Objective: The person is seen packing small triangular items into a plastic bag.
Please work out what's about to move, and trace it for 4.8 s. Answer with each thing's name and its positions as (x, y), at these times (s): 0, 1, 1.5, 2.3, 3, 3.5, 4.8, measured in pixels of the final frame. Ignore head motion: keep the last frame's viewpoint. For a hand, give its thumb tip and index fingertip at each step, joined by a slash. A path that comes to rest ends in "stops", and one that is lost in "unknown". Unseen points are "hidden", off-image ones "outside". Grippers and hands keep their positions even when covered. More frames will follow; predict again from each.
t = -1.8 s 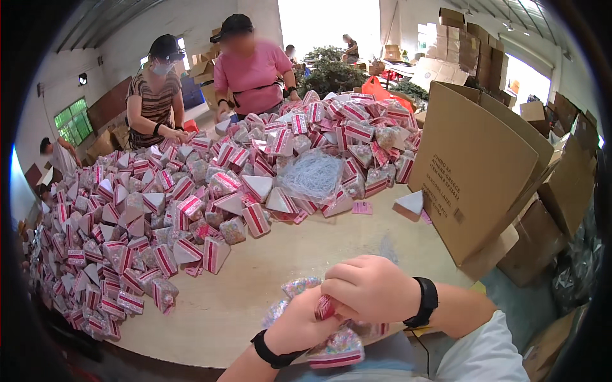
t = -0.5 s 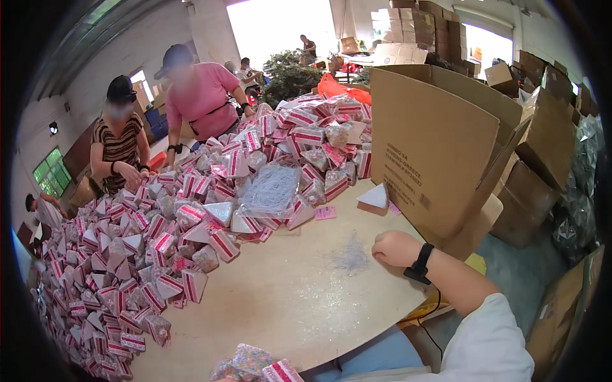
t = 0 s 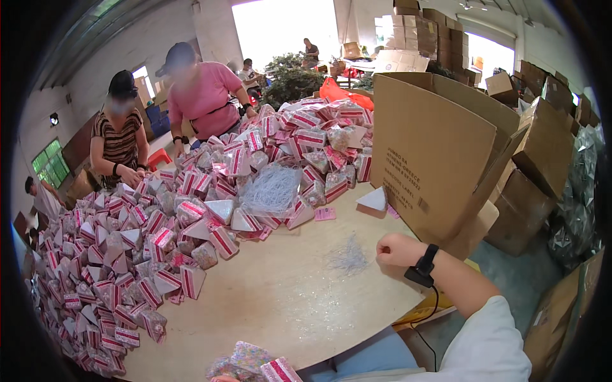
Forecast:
bunch of cake-slice ornaments with pink tags: (253, 366) (275, 357) (292, 353) (302, 364) (279, 343) (297, 319) (314, 320)
thin white tie string: (371, 252) (356, 245) (337, 320) (297, 337) hidden hidden (324, 326)
left hand: outside/(237, 381) (256, 370)/(261, 369) (279, 343)/(283, 342) (299, 331)/(309, 328) (317, 351)/(320, 326) (311, 341)/(319, 327) (311, 337)/(320, 326)
right hand: (382, 257)/(382, 256) (360, 236)/(353, 236) (344, 319)/(335, 317) (297, 345)/(266, 307) (309, 338)/(294, 331) (323, 349)/(312, 345) (324, 345)/(315, 342)

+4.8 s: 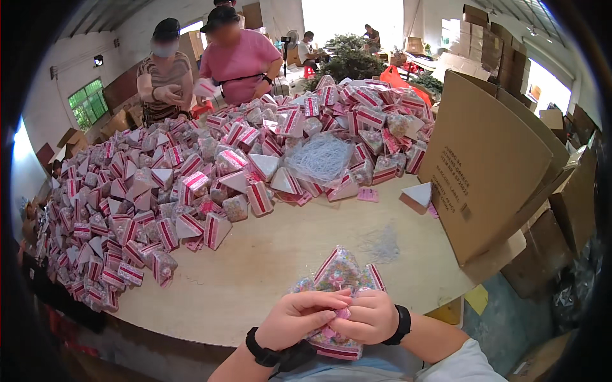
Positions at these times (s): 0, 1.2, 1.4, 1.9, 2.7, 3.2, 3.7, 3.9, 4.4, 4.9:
bunch of cake-slice ornaments with pink tags: (338, 298) (331, 295) (328, 295) (305, 315) (269, 297) (268, 298) (278, 291) (270, 288) (272, 278) (283, 279)
thin white tie string: (344, 308) (342, 307) (338, 303) (297, 254) (293, 266) (294, 270) (300, 266) (284, 253) (297, 239) (303, 274)
left hand: (329, 315)/(343, 306) (329, 313)/(340, 307) (329, 309)/(335, 310) (234, 222)/(245, 224) (280, 255)/(278, 253) (288, 267)/(285, 262) (272, 262)/(274, 256) (250, 238)/(250, 233) (246, 244)/(244, 237) (290, 280)/(292, 276)
right hand: (339, 327)/(333, 321) (338, 325)/(332, 318) (338, 325)/(330, 318) (337, 271)/(330, 261) (304, 273)/(299, 272) (313, 276)/(306, 269) (318, 255)/(314, 258) (307, 256)/(305, 259) (299, 233)/(290, 237) (287, 292)/(282, 291)

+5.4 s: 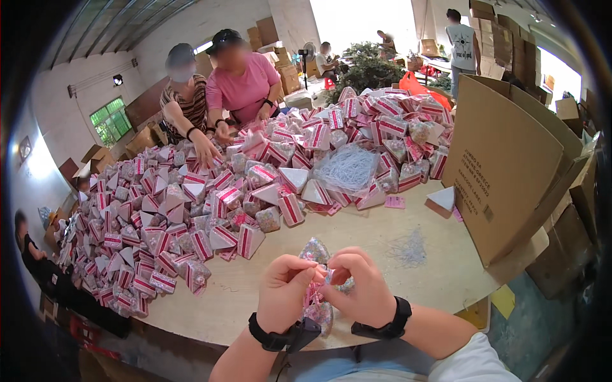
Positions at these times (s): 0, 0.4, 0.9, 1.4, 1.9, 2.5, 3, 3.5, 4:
bunch of cake-slice ornaments with pink tags: (318, 285) (317, 286) (317, 286) (315, 282) (314, 275) (311, 276) (312, 275) stops
thin white tie string: (322, 274) (327, 275) (318, 276) (311, 290) (310, 302) (319, 294) (341, 294) stops
left hand: (311, 271)/(310, 266) (322, 273)/(321, 267) (311, 277)/(303, 269) (303, 290)/(305, 273) (306, 299)/(312, 292) (310, 297)/(313, 295) (336, 294)/(336, 293) stops
right hand: (325, 283)/(326, 264) (332, 294)/(329, 284) (327, 288)/(321, 286) (320, 297)/(318, 295) (314, 317)/(316, 310) (325, 300)/(325, 294) (345, 298)/(345, 291) (351, 296)/(350, 286) (351, 295)/(348, 287)

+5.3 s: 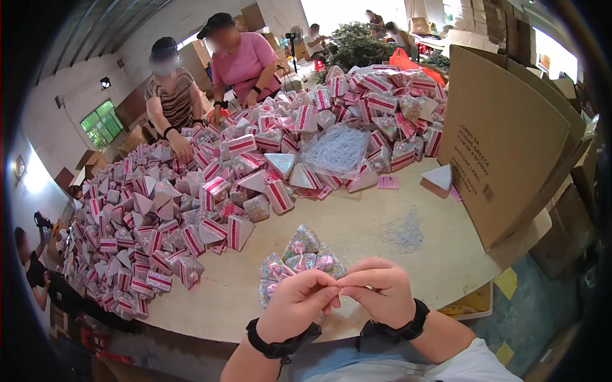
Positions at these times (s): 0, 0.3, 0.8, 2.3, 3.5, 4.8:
bunch of cake-slice ornaments with pink tags: (300, 265) (300, 265) (301, 272) (292, 266) (321, 266) (343, 95)
thin white tie string: (338, 288) (334, 290) (356, 266) hidden hidden hidden
left hand: (333, 290)/(337, 289) (331, 289)/(327, 284) (319, 293)/(313, 290) (310, 298)/(315, 302) (305, 283)/(305, 288) (271, 339)/(256, 318)
right hand: (343, 291)/(341, 282) (339, 295)/(334, 287) (408, 236)/(401, 245) (325, 285)/(324, 285) (306, 295)/(306, 268) (354, 127)/(357, 129)

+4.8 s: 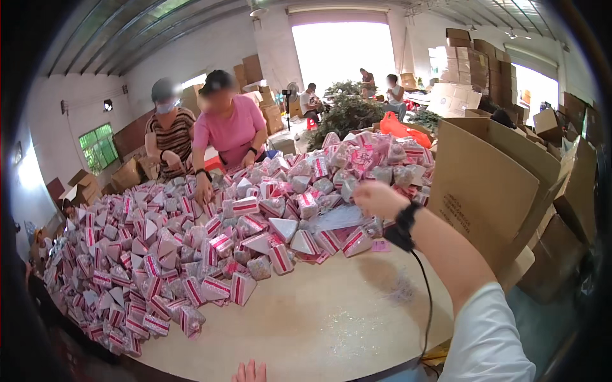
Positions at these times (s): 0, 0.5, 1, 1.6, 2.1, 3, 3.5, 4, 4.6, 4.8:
pink-striped cake-slice ornament: (242, 288) (242, 288) (307, 304) (396, 333) (388, 335) (380, 336) (380, 336) (380, 336) (401, 342) (407, 349)
pink-striped cake-slice ornament: (215, 289) (215, 289) (215, 289) (280, 307) (347, 304) stops
pink-striped cake-slice ornament: (191, 320) (191, 320) (191, 320) (191, 320) (259, 326) (297, 357) (315, 364) outside outside outside
left hand: outside/(259, 366) (246, 340)/(233, 318) (310, 314)/(296, 294) (286, 316)/(264, 291) (269, 338)/(249, 319) (314, 371)/(282, 349) (325, 377)/(325, 363) outside/(278, 358) (287, 379)/(285, 360) (305, 378)/(306, 364)
right hand: (356, 199)/(359, 200) (416, 340)/(420, 312) (419, 334)/(423, 313) (418, 333)/(424, 310) (388, 352)/(402, 320) (331, 379)/(327, 348) (331, 378)/(326, 370) (374, 314)/(378, 301) (378, 325)/(377, 316) (382, 340)/(383, 331)

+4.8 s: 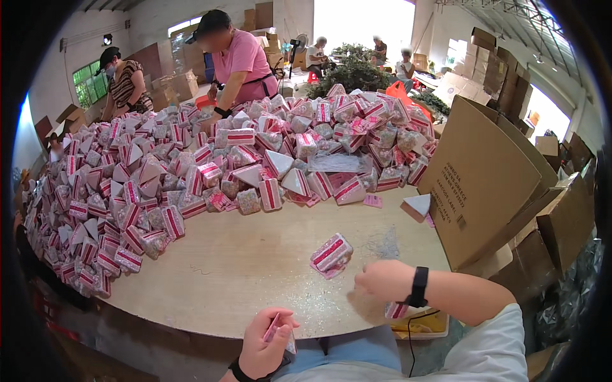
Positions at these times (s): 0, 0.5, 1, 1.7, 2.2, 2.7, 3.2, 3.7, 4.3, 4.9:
clear plastic bag of white strings: (337, 163) (337, 163) (337, 163) (340, 173) (397, 254) (407, 255) (407, 261) (408, 268) (409, 265) (413, 277)
pink-striped cake-slice ornament: (397, 308) (333, 359) (286, 355) (295, 348) (301, 344) (308, 351) hidden hidden hidden hidden
pink-striped cake-slice ornament: (288, 346) (261, 339) (237, 332) (248, 331) (254, 330) (258, 335) (261, 340) (258, 335) (256, 336) (253, 339)
left hand: (289, 329)/(289, 313) (311, 334)/(308, 305) (275, 335)/(262, 329) (283, 346)/(284, 333) (288, 348)/(291, 338) (295, 353)/(297, 342) (284, 360)/(288, 350) (290, 356)/(294, 345) (290, 355)/(293, 345) (284, 359)/(288, 349)
right hand: (365, 297)/(367, 288) (313, 300)/(312, 284) (322, 271)/(325, 247) (358, 192)/(357, 189) (424, 296)/(424, 295) (415, 272)/(415, 254) (423, 275)/(419, 265) (445, 282)/(447, 280) (446, 276)/(443, 274) (455, 281)/(450, 279)

